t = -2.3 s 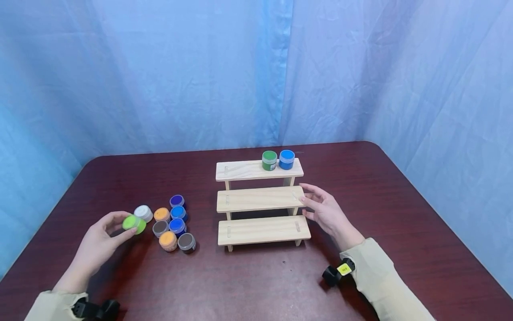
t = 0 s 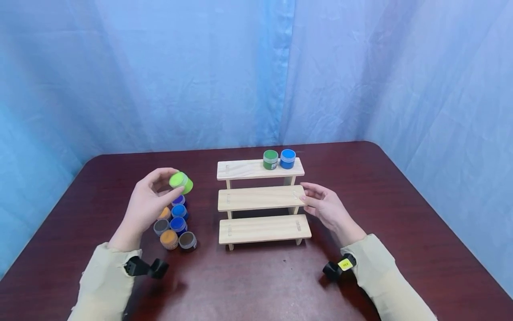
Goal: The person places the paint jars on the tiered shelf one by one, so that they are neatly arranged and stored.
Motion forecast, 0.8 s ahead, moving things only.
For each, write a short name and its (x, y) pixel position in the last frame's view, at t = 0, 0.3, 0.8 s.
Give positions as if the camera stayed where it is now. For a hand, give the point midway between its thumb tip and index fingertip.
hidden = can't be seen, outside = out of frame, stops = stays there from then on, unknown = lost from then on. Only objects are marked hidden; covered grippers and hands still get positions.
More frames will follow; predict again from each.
lime green paint jar: (181, 183) (188, 178) (205, 169)
left hand: (187, 180) (193, 175) (211, 166)

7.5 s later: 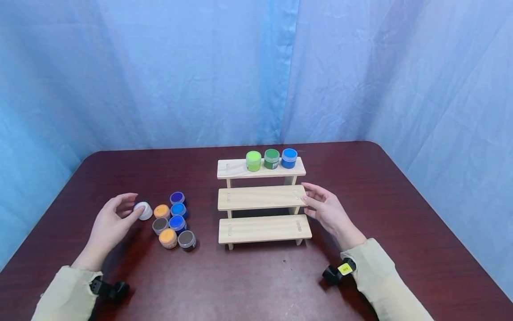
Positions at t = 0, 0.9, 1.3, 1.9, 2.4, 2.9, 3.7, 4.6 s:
white paint jar: (143, 210) (143, 211) (143, 210) (143, 212) (143, 212) (140, 210) (138, 207) (149, 189)
left hand: (146, 199) (153, 203) (154, 206) (152, 208) (152, 209) (147, 206) (145, 200) (155, 186)

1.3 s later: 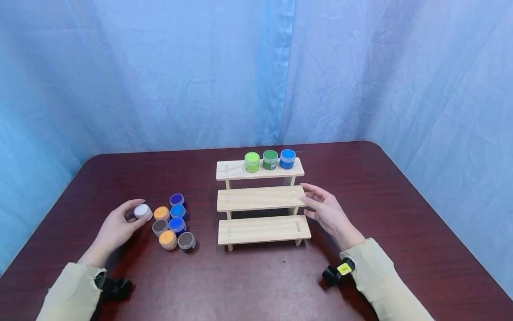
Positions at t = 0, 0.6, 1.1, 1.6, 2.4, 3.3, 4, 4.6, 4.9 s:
white paint jar: (143, 212) (143, 213) (143, 214) (140, 212) (138, 209) (148, 191) (166, 177) (190, 171) (202, 168)
left hand: (154, 208) (152, 210) (152, 210) (147, 207) (145, 202) (155, 187) (174, 172) (197, 167) (206, 164)

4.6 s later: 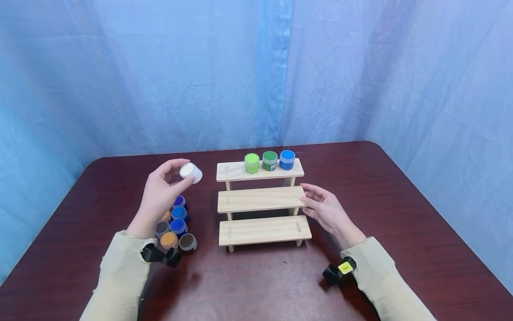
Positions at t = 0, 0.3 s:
white paint jar: (191, 173) (202, 169)

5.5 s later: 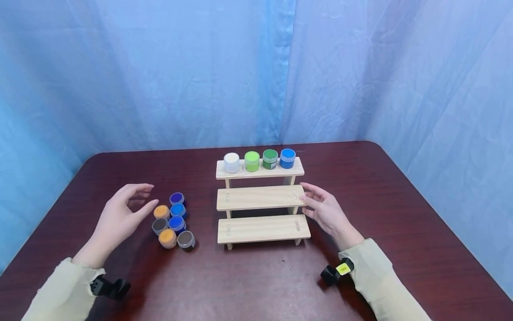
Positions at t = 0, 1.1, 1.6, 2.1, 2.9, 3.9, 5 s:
orange paint jar: (168, 238) (168, 238) (168, 238) (168, 238) (166, 240) (165, 243) (157, 238)
left hand: (161, 194) (166, 225) (171, 230) (173, 236) (172, 240) (172, 243) (164, 236)

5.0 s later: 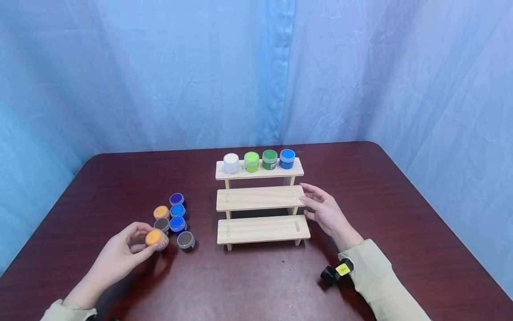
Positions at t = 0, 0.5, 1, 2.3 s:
orange paint jar: (156, 239) (157, 232) (168, 222) (224, 199)
left hand: (164, 237) (164, 229) (174, 219) (230, 198)

